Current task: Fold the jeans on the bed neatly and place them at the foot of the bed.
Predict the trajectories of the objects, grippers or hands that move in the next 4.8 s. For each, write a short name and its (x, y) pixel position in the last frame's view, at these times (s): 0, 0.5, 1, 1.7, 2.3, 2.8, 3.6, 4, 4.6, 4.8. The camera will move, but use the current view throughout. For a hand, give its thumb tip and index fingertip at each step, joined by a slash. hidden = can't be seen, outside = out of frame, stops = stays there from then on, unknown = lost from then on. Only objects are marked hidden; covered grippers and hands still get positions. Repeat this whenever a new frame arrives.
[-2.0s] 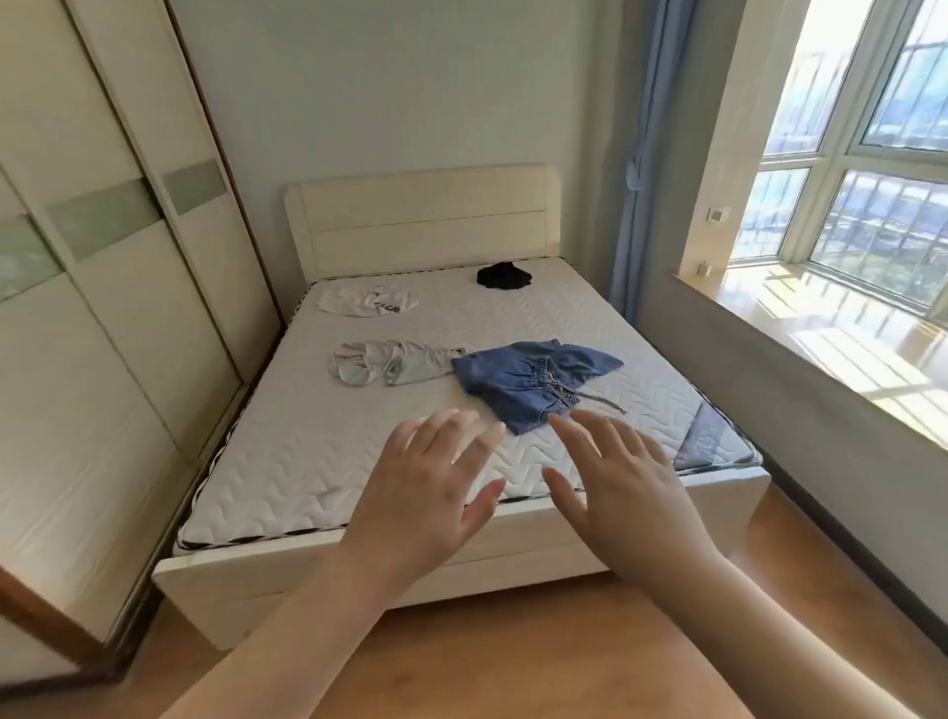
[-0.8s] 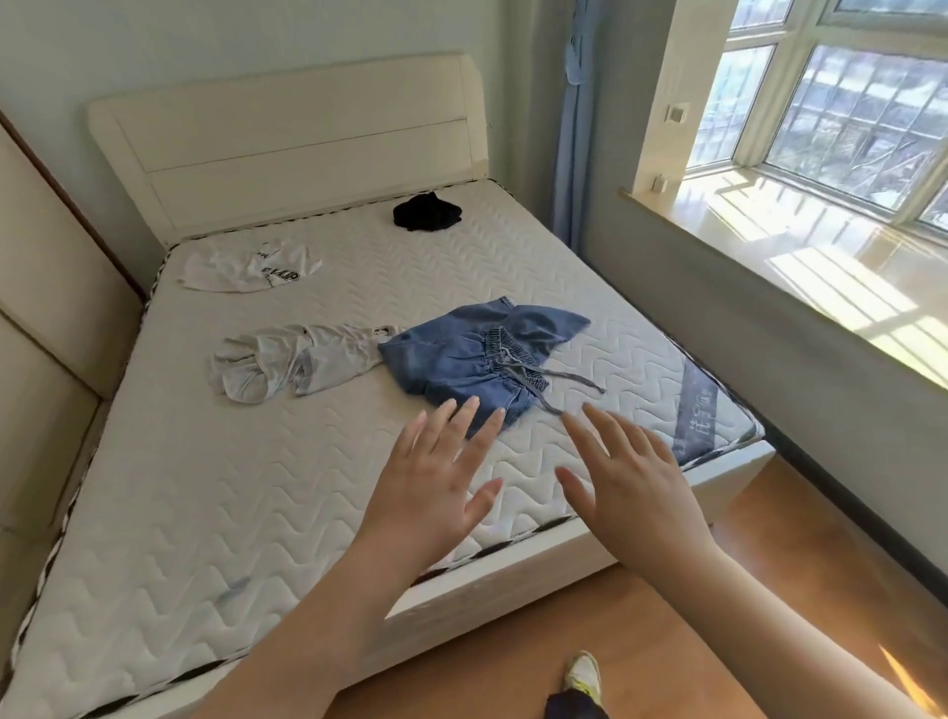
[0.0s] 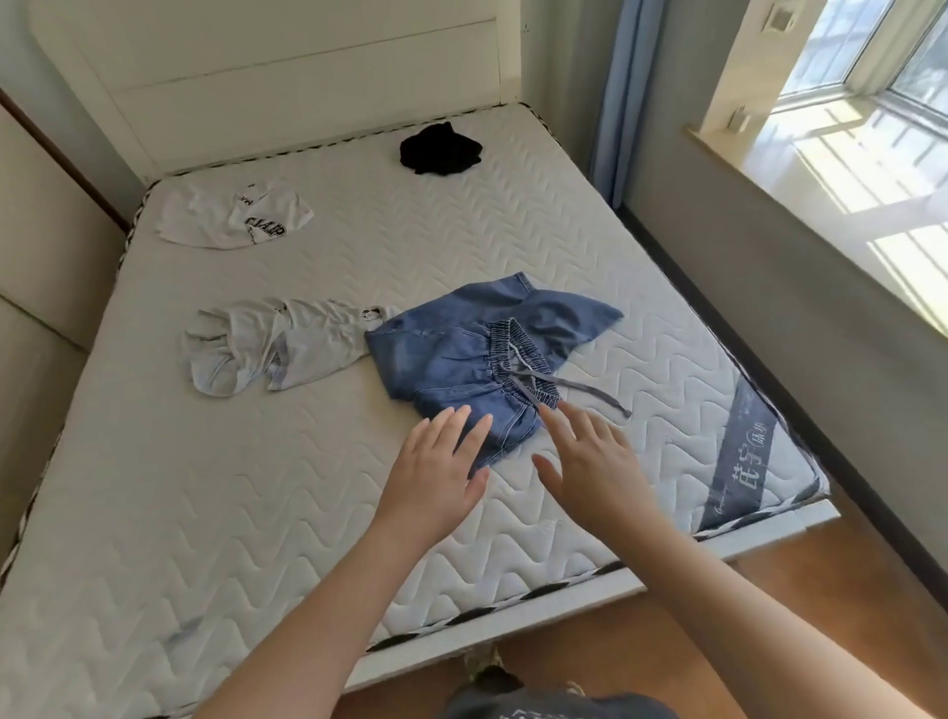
blue denim jeans: (477, 353) (477, 353) (477, 353) (477, 353) (483, 357) (482, 361) (519, 355) (542, 354) (573, 396) (557, 377)
left hand: (479, 471)/(476, 426) (493, 396)/(495, 361) (507, 375)/(505, 347) (495, 390)/(493, 385) (500, 395)/(503, 392) (484, 373)/(481, 361) (547, 373)/(580, 369) (574, 405)/(597, 404) (525, 384)/(528, 366) (491, 371)/(485, 359)
right hand: (535, 451)/(544, 400) (540, 389)/(548, 353) (534, 379)/(536, 354) (526, 381)/(528, 378) (529, 417)/(518, 418) (536, 396)/(545, 401) (614, 404)/(618, 400) (647, 425)/(651, 419) (672, 430)/(669, 405) (657, 396)/(656, 373)

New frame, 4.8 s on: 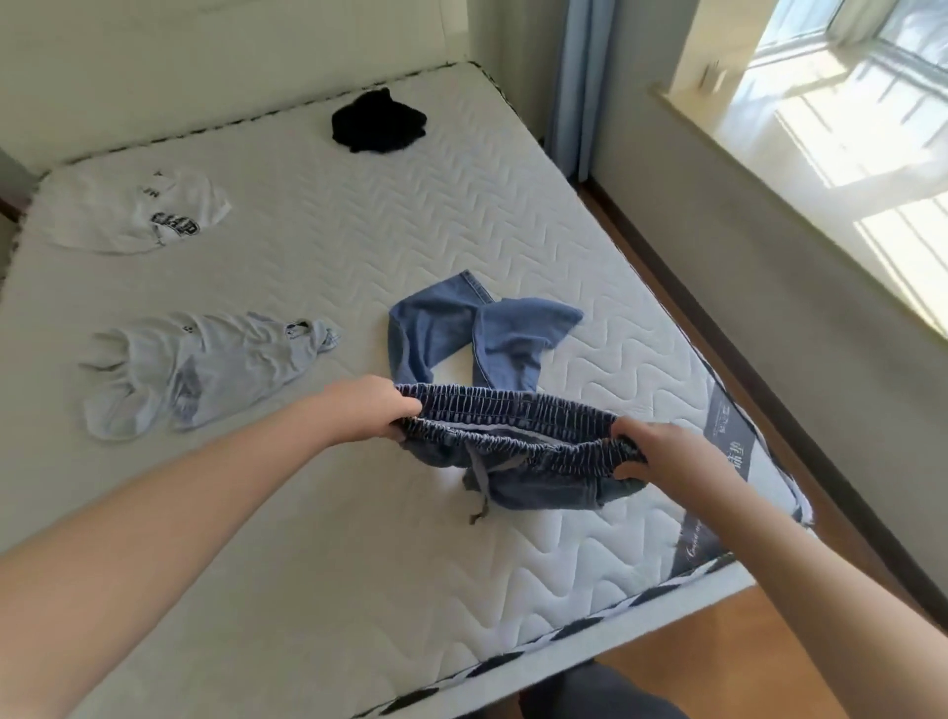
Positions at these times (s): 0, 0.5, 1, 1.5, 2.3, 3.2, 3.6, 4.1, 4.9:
blue denim jeans: (496, 422) (321, 375) (192, 152) outside outside hidden outside outside outside
left hand: (404, 435)/(396, 419) (128, 271)/(87, 252) unknown
right hand: (610, 463)/(609, 429) (570, 197)/(572, 163) unknown

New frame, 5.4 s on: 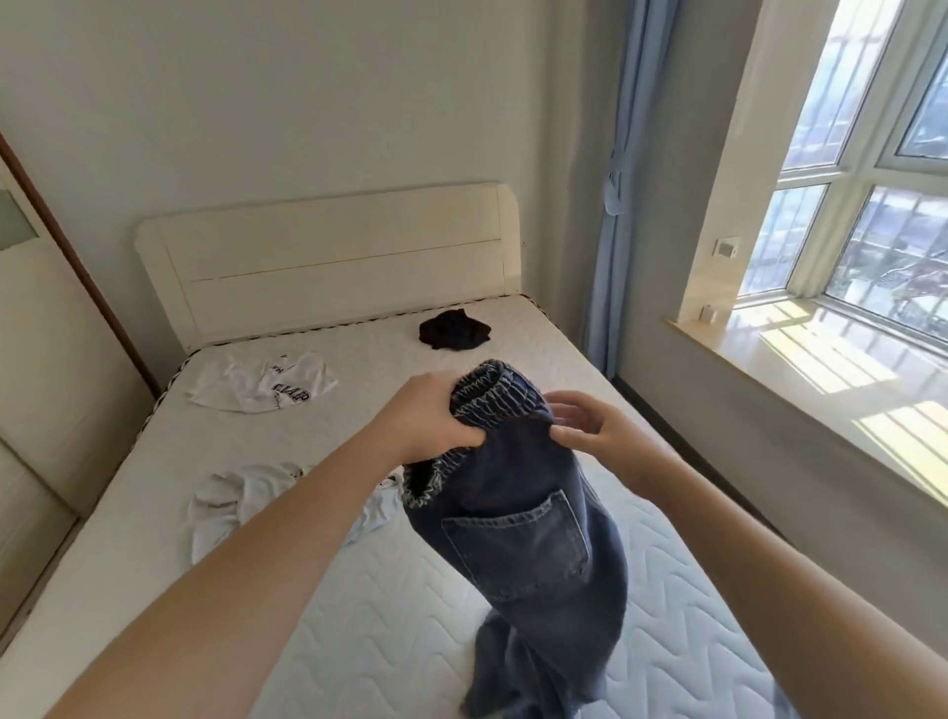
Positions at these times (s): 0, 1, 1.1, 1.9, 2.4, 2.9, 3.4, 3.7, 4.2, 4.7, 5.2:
blue denim jeans: (541, 556) (611, 443) (633, 408) (620, 573) (587, 668) outside outside stops
left hand: (486, 437)/(485, 413) (469, 351)/(462, 330) (460, 333)/(454, 312) (480, 673)/(447, 637) outside outside outside outside outside/(364, 687) (529, 648)/(531, 634) (584, 635)/(569, 612)
right hand: (547, 429)/(541, 408) (709, 340)/(686, 343) (743, 284)/(720, 289) (646, 493)/(645, 504) (564, 584)/(589, 601) (402, 667)/(418, 680) (330, 677)/(328, 655) (365, 698)/(365, 673) (508, 675)/(505, 650) (638, 668)/(637, 645) (631, 668)/(639, 662)

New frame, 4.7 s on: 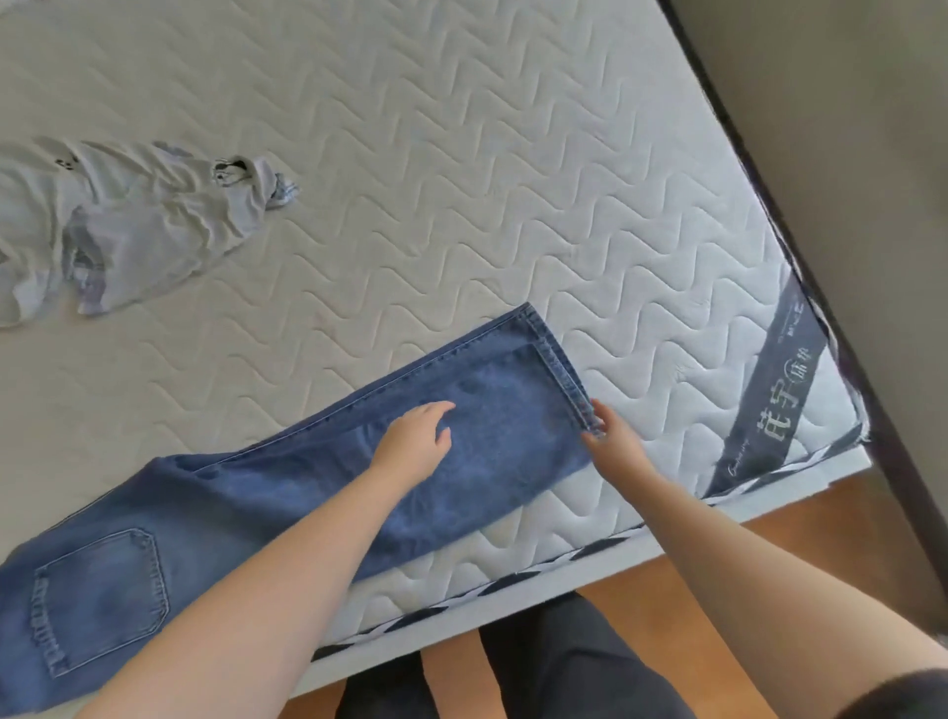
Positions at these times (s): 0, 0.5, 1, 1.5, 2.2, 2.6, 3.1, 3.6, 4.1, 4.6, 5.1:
blue denim jeans: (289, 511) (296, 497) (400, 474) (425, 466) (475, 481) (434, 484) (406, 486) (359, 501) (336, 512) (334, 505) (305, 520)
left hand: (445, 426)/(451, 402) (524, 383)/(509, 353) (518, 328)/(520, 322) (518, 320)/(507, 317) (592, 354)/(592, 333) (512, 387)/(504, 370) (460, 388)/(454, 361) (280, 446)/(277, 436) (216, 450)/(212, 442) (227, 452)/(212, 444) (171, 505)/(177, 489)
right hand: (585, 433)/(589, 402) (574, 415)/(585, 404) (571, 425)/(585, 425) (567, 403)/(586, 405) (641, 440)/(650, 437) (587, 354)/(607, 338) (591, 351)/(601, 330) (383, 445)/(374, 425) (269, 463)/(271, 444) (280, 440)/(307, 427) (278, 479)/(273, 471)

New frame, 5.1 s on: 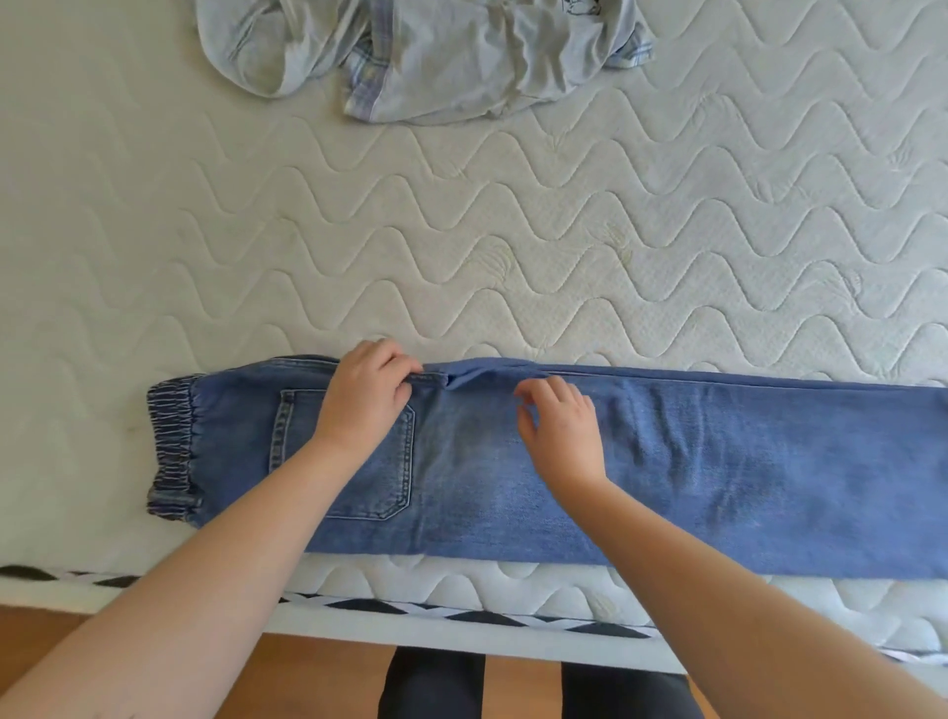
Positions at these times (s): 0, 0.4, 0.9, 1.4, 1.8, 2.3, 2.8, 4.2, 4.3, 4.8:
blue denim jeans: (526, 467) (527, 471) (537, 464) (537, 464) (537, 464) (537, 464) (557, 443) (446, 462) (442, 460) (447, 454)
left hand: (394, 386)/(410, 370) (406, 445)/(410, 420) (408, 406)/(388, 365) (419, 412)/(404, 367) (528, 422)/(524, 375) (731, 482)/(767, 436) (731, 489)/(775, 434) (404, 454)/(417, 420) (398, 443)/(415, 419) (450, 444)/(418, 441)
right hand: (528, 410)/(522, 398) (511, 453)/(502, 447) (448, 386)/(450, 344) (566, 421)/(604, 372) (669, 451)/(699, 410) (883, 498)/(936, 469) (940, 477)/outside (479, 466)/(486, 406) (457, 463)/(468, 409) (493, 484)/(481, 461)

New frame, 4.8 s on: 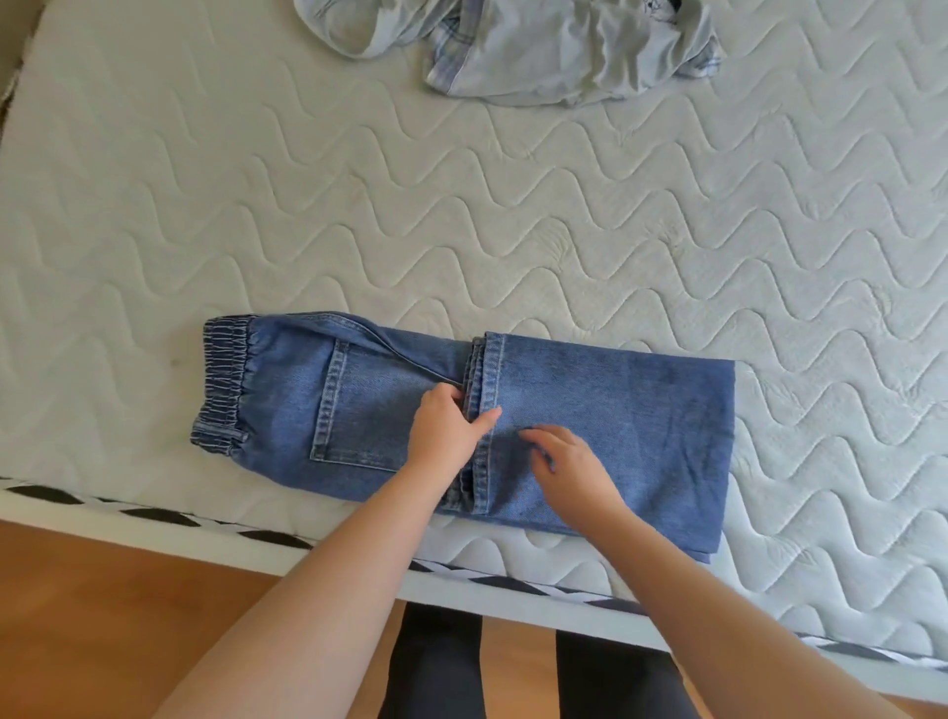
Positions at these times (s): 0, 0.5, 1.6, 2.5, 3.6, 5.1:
blue denim jeans: (477, 427) (459, 421) (524, 456) (477, 426) (477, 426) (596, 458)
left hand: (497, 409)/(462, 405) (478, 466)/(456, 449) (715, 387)/(706, 373) (631, 387)/(637, 360) (322, 442)/(313, 433) (651, 480)/(650, 380)
right hand: (534, 451)/(522, 430) (602, 518)/(601, 462) (707, 554)/(702, 557) (699, 486)/(702, 466) (471, 426)/(488, 372) (674, 403)/(642, 395)

